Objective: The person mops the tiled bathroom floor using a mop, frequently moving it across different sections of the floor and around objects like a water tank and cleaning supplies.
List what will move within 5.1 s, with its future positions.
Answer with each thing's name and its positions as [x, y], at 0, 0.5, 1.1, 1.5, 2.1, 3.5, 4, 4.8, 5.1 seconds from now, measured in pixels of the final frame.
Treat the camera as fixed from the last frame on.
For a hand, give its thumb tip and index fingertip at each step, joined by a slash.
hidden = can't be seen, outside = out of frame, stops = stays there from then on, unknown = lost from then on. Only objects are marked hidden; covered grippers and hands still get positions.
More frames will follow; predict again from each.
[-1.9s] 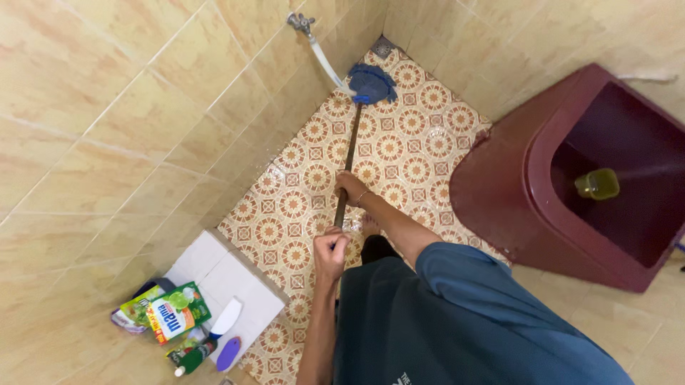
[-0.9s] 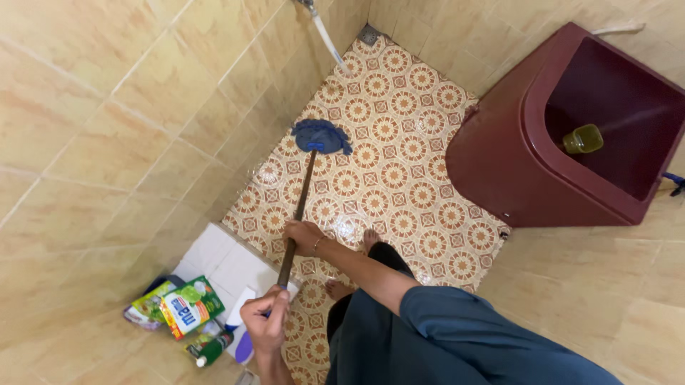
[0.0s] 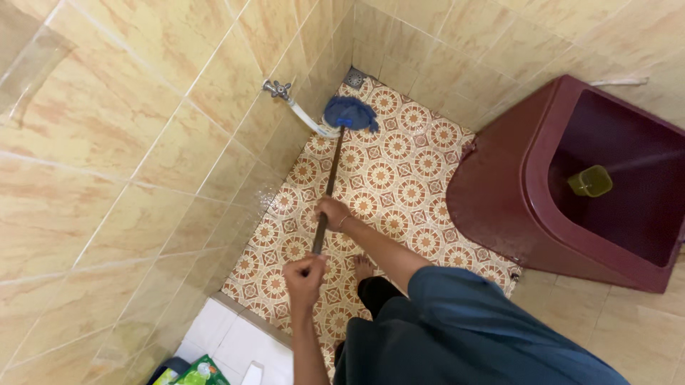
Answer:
blue string mop with brown handle: [335, 166] [340, 203] [328, 349] [352, 297] [381, 182] outside outside [472, 261] [477, 238]
left hand: [321, 259]/[325, 272] [322, 314]/[316, 339] outside outside [385, 277]/[366, 292] outside outside [452, 351]/[434, 364] [460, 328]/[445, 344]
right hand: [318, 218]/[319, 219] [321, 248]/[322, 251] [309, 366]/[322, 369] [338, 329]/[347, 331] [356, 230]/[362, 231] outside outside [423, 269]/[422, 274] [429, 257]/[432, 264]

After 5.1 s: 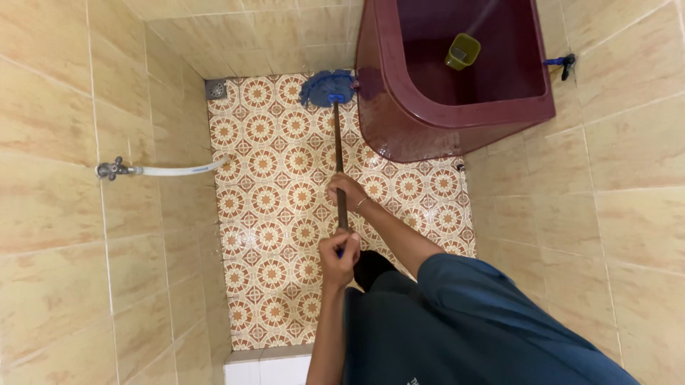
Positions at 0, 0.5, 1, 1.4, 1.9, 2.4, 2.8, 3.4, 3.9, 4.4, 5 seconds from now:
blue string mop with brown handle: [338, 148] [346, 234] [363, 336] [358, 272] [319, 153] [295, 207] [294, 326] outside outside outside outside
left hand: [356, 234]/[355, 256] [380, 353]/[376, 376] outside outside [369, 234]/[368, 252] [328, 317]/[351, 334] outside outside outside outside outside
right hand: [330, 191]/[336, 195] [334, 268]/[344, 268] [343, 345]/[361, 352] [360, 302]/[368, 302] [327, 198]/[326, 193] [310, 253]/[319, 250] [324, 347]/[329, 344] outside outside outside outside

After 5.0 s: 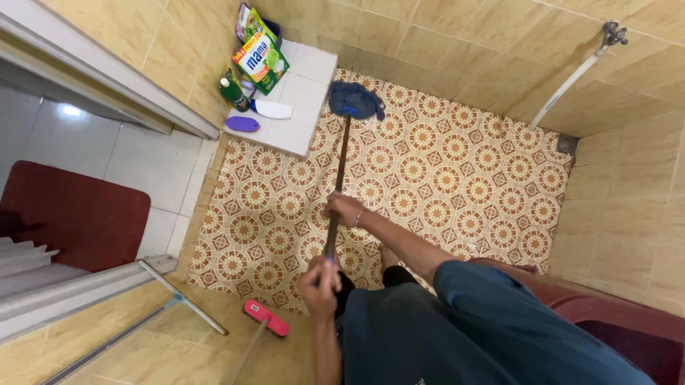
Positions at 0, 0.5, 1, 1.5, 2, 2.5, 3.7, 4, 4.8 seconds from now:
blue string mop with brown handle: [342, 163] [317, 152] [257, 231] [273, 209] [304, 128] [348, 69] [301, 91] [345, 69] [428, 111]
left hand: [327, 262]/[337, 273] [280, 252]/[290, 273] outside [151, 373]/[195, 373] [264, 212]/[258, 229] [362, 149]/[344, 147] [240, 191]/[225, 175] [304, 151]/[289, 143] [349, 166]/[337, 151]
right hand: [329, 221]/[332, 222] [296, 209]/[308, 212] [237, 298]/[246, 290] [271, 272]/[266, 268] [292, 184]/[298, 181] [334, 114]/[349, 118] [282, 139]/[291, 146] [318, 115]/[327, 121] [375, 136]/[376, 146]

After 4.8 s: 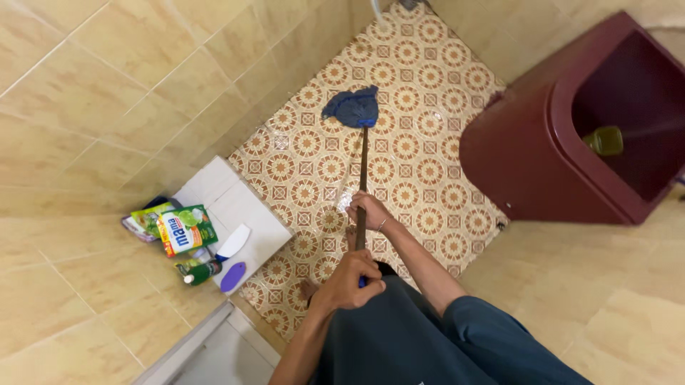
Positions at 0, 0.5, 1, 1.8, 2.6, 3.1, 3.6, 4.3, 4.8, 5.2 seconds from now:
blue string mop with brown handle: [364, 166] [320, 236] [333, 187] [428, 9] [323, 154] [249, 274] [273, 261] [394, 81] [450, 18] [395, 80]
left hand: [382, 284]/[361, 285] outside/[272, 375] [312, 309]/[294, 303] [424, 67]/[417, 88] [321, 239]/[328, 269] [288, 376]/outside [300, 372]/outside [420, 155]/[405, 178] [469, 89]/[454, 106] [393, 161]/[392, 182]
right hand: [349, 210]/[358, 215] [293, 262]/[312, 271] [315, 225]/[324, 228] [394, 74]/[401, 76] [310, 203]/[326, 202] [271, 309]/[281, 303] [286, 302]/[291, 301] [382, 146]/[384, 145] [427, 90]/[428, 90] [378, 134]/[385, 126]

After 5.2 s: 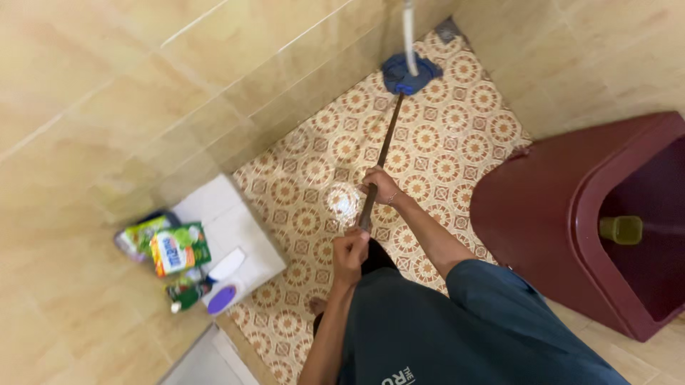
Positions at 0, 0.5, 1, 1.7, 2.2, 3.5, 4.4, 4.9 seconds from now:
blue string mop with brown handle: [387, 139] [257, 278] outside outside outside outside outside [363, 328]
left hand: [365, 236]/[360, 258] outside outside outside outside outside outside outside
right hand: [365, 181]/[373, 174] [267, 304]/[272, 301] outside outside outside outside outside [324, 318]/[327, 331]

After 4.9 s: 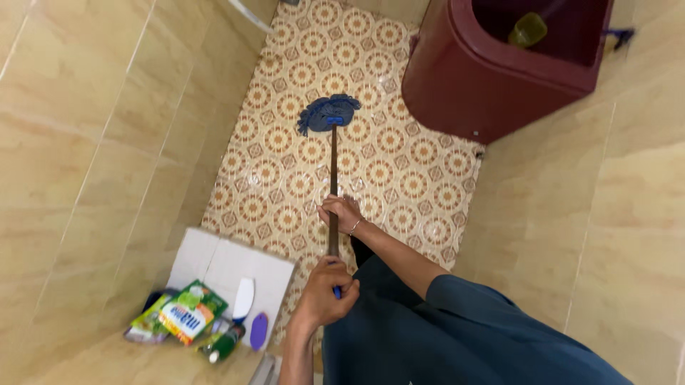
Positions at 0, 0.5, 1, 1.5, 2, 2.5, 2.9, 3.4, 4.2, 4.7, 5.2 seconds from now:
blue string mop with brown handle: [334, 171] [330, 32] [310, 57] [233, 217] outside [236, 315] [261, 146] [324, 18] [325, 149] [315, 198] [363, 101]
left hand: [356, 280]/[336, 293] [350, 107]/[337, 117] [303, 138]/[305, 163] [205, 338]/[215, 358] outside outside [257, 224]/[256, 254] [327, 78]/[324, 99] [284, 219]/[268, 244] [301, 307]/[282, 321] [359, 176]/[343, 191]
right hand: [321, 209]/[331, 217] [322, 83]/[326, 83] [302, 133]/[314, 126] [234, 272]/[258, 257] outside [234, 363]/[264, 346] [257, 203]/[274, 205] [314, 86]/[321, 94] [295, 176]/[303, 190] [292, 226]/[308, 240] [335, 148]/[344, 156]

